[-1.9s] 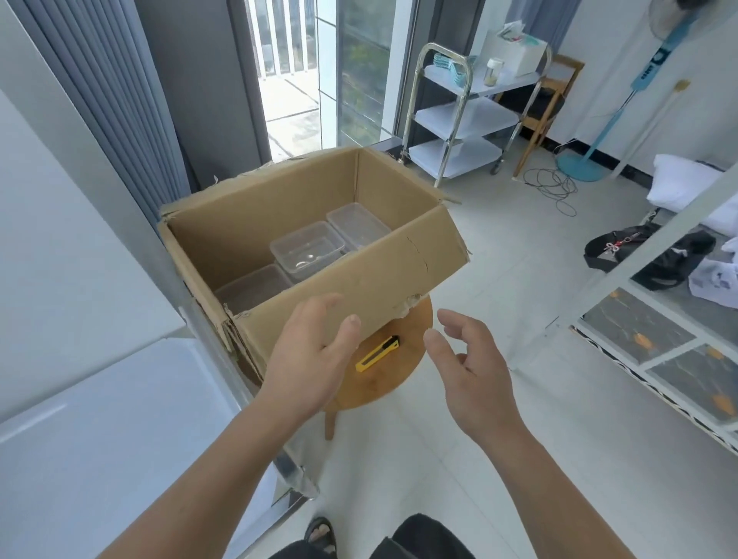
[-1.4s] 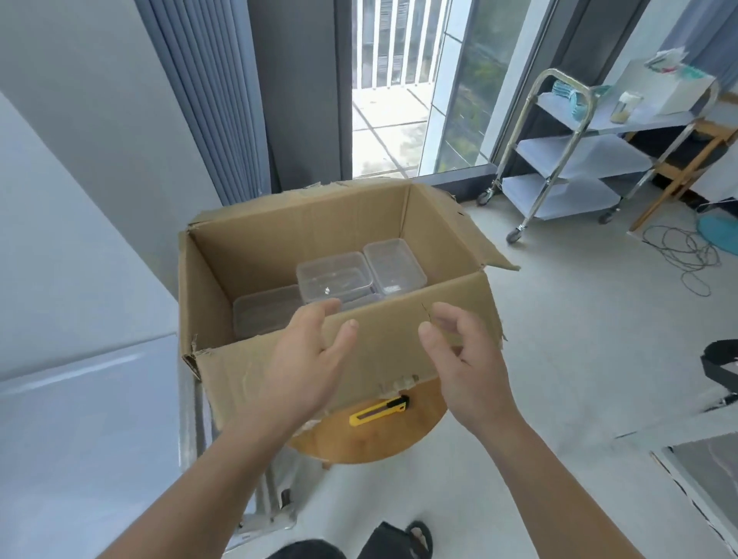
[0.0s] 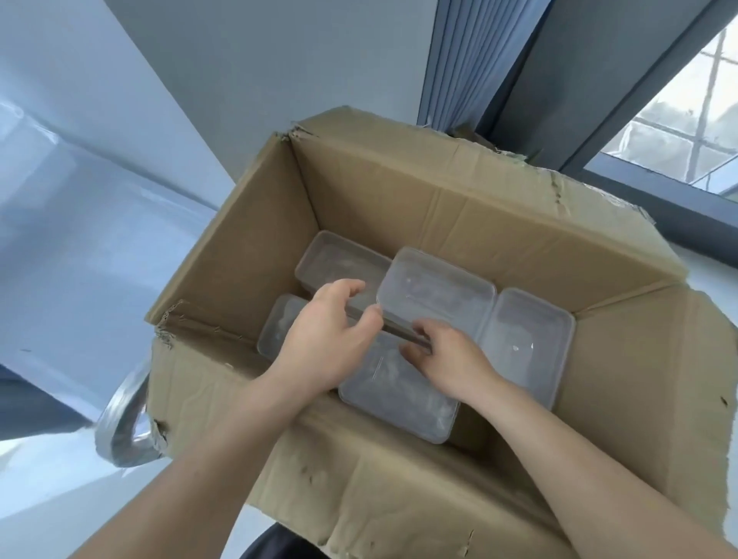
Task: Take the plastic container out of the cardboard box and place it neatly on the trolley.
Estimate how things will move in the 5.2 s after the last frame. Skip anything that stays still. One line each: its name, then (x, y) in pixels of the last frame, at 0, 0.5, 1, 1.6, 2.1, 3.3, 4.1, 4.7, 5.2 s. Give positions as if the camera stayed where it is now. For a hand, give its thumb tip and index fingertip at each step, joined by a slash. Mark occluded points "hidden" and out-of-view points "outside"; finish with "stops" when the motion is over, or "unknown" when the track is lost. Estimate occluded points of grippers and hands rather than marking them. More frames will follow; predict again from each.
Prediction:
clear plastic container: (399, 390) (400, 390) (416, 301) (411, 291) (389, 274) (246, 258) outside hidden hidden
clear plastic container: (436, 295) (436, 295) hidden hidden (469, 298) (418, 295) (296, 438) outside outside
left hand: (375, 301)/(362, 276) (379, 298)/(364, 274) (385, 272)/(382, 262) (381, 266)/(401, 260) (370, 251)/(370, 244) (261, 225)/(284, 209) outside outside unknown
right hand: (399, 340)/(408, 326) (396, 361)/(404, 339) (430, 281)/(446, 272) (471, 251)/(449, 272) (444, 301)/(462, 267) (407, 297)/(442, 272) (301, 496)/(338, 378) outside outside

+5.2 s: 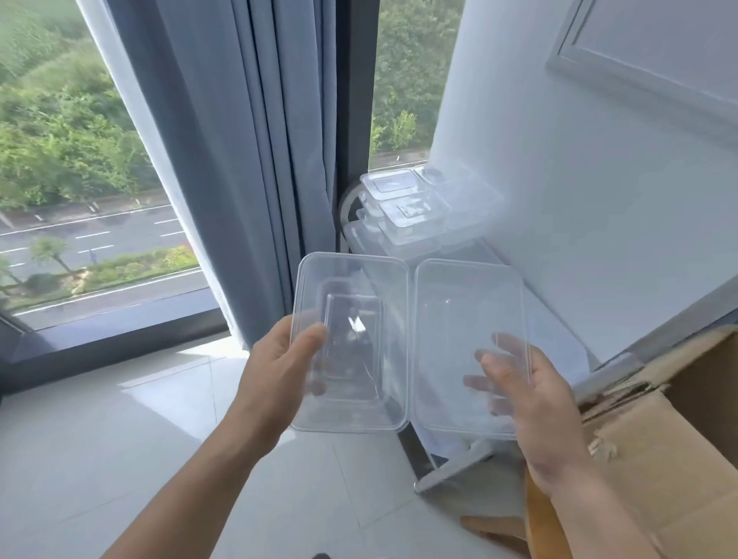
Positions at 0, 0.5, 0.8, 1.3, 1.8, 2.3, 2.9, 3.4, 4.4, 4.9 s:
clear plastic container: (352, 342) (361, 245) (378, 215) (397, 176) (454, 178) (466, 179) (471, 177) (473, 175) (494, 231) (486, 241)
clear plastic container: (470, 347) (447, 251) (453, 220) (450, 190) (500, 216) (495, 233) (482, 255) stops
left hand: (325, 328)/(339, 324) (342, 233)/(348, 231) (361, 201)/(368, 204) (392, 160)/(393, 163) (450, 162)/(451, 167) (464, 165)/(461, 169) (468, 163)/(467, 169) (471, 162)/(471, 167) (486, 178)/(489, 175) (479, 176)/(480, 179)
right hand: (482, 353)/(492, 332) (459, 256)/(460, 249) (459, 221)/(467, 220) (453, 193)/(469, 199) (505, 227)/(516, 228) (498, 243)/(504, 244) (482, 263)/(487, 268) (483, 260)/(485, 270) (504, 235)/(512, 239) (495, 245)/(499, 249)

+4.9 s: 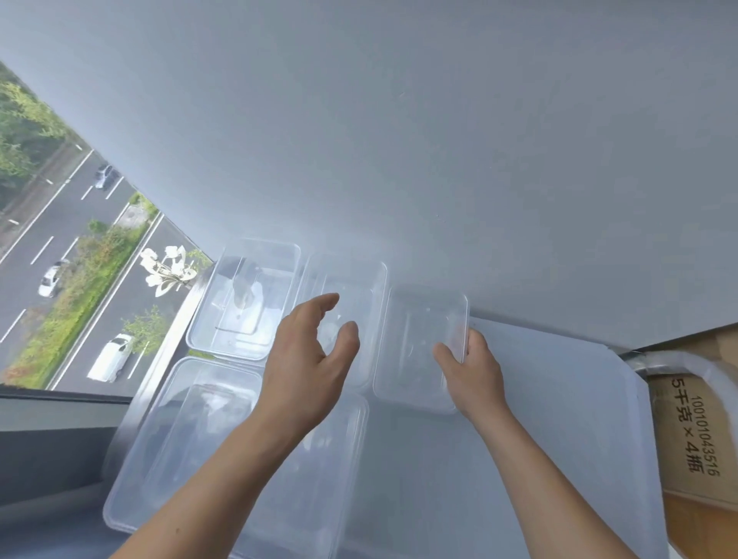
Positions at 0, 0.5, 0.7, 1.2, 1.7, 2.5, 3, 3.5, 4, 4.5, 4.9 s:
left hand: (351, 323)/(338, 292) (360, 339)/(348, 297) (392, 362)/(378, 310) outside/(598, 509) unknown
right hand: (438, 345)/(445, 342) (445, 354)/(464, 337) (456, 382)/(486, 352) outside unknown

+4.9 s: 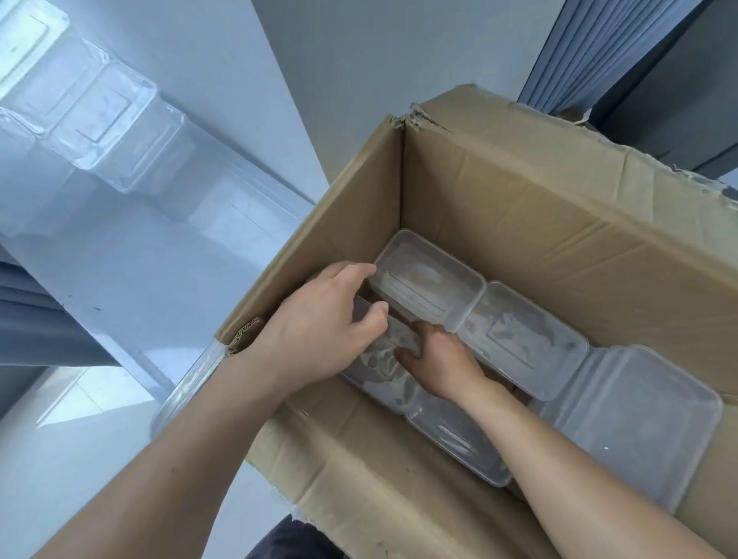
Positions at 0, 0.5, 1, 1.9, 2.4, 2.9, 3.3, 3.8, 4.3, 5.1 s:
clear plastic container: (378, 360) (380, 361) (432, 304) (396, 287) (399, 294) (404, 291) (367, 338) outside outside outside
clear plastic container: (427, 280) (427, 280) (427, 280) (427, 280) (427, 280) (442, 297) (460, 316) (382, 471) outside outside
left hand: (387, 296)/(376, 256) (385, 299)/(376, 257) (386, 271)/(360, 210) (376, 268)/(362, 236) (388, 281)/(369, 240) (387, 275)/(366, 235) (331, 309)/(312, 241) outside unknown
right hand: (396, 348)/(413, 323) (405, 344)/(414, 330) (482, 320)/(483, 322) (451, 287)/(470, 260) (438, 296)/(463, 261) (423, 316)/(450, 296) (477, 329)/(509, 325) (421, 513)/(439, 457) outside outside

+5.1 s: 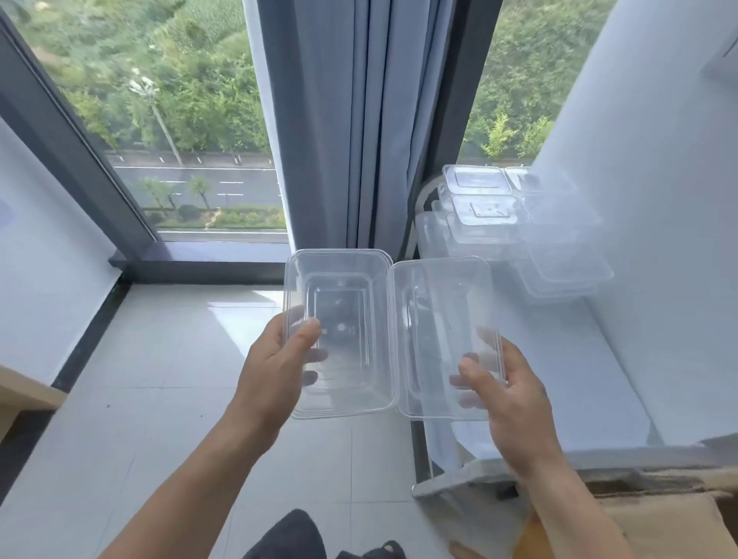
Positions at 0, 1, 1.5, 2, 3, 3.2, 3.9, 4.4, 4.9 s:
clear plastic container: (340, 333) (426, 168) (507, 176) (541, 175) (556, 192) (557, 193) (591, 206) (524, 250) (487, 289)
clear plastic container: (446, 338) (490, 189) (563, 191) (583, 217) (583, 246) stops
left hand: (314, 318)/(312, 302) (416, 141)/(420, 143) (506, 142)/(507, 143) (547, 140)/(547, 147) (564, 162)/(563, 164) (564, 163)/(564, 165) (593, 173)/(595, 172) (522, 221)/(519, 233) (471, 270)/(466, 278)
right hand: (464, 362)/(472, 330) (495, 201)/(509, 185) (560, 197)/(578, 195) (580, 229)/(583, 225) (580, 255)/(575, 262) (580, 256)/(574, 264) (601, 194)/(606, 201) (534, 244)/(528, 248) (495, 288)/(484, 301)

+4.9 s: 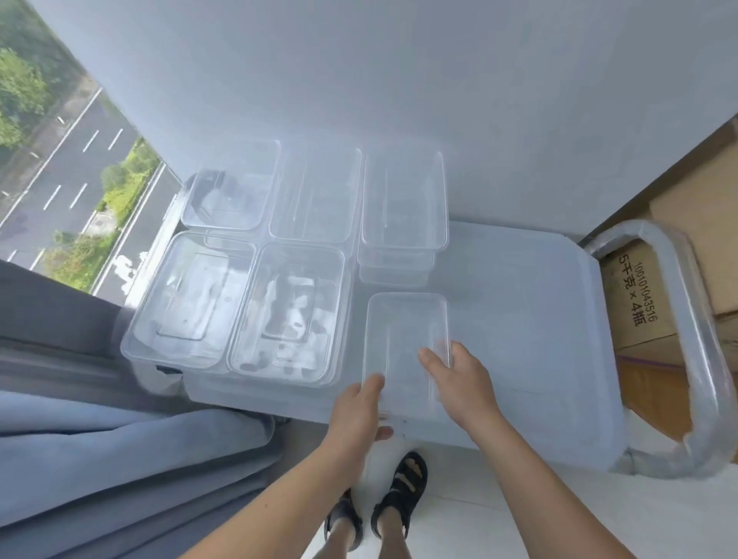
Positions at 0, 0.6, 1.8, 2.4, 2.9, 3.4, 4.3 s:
clear plastic container: (406, 352) (390, 342) (390, 334) stops
left hand: (380, 374)/(389, 386) (360, 375)/(369, 382) (549, 459)/(511, 386) outside outside outside outside
right hand: (423, 349)/(435, 371) (400, 341)/(422, 360) (638, 498)/(639, 448) outside outside outside outside

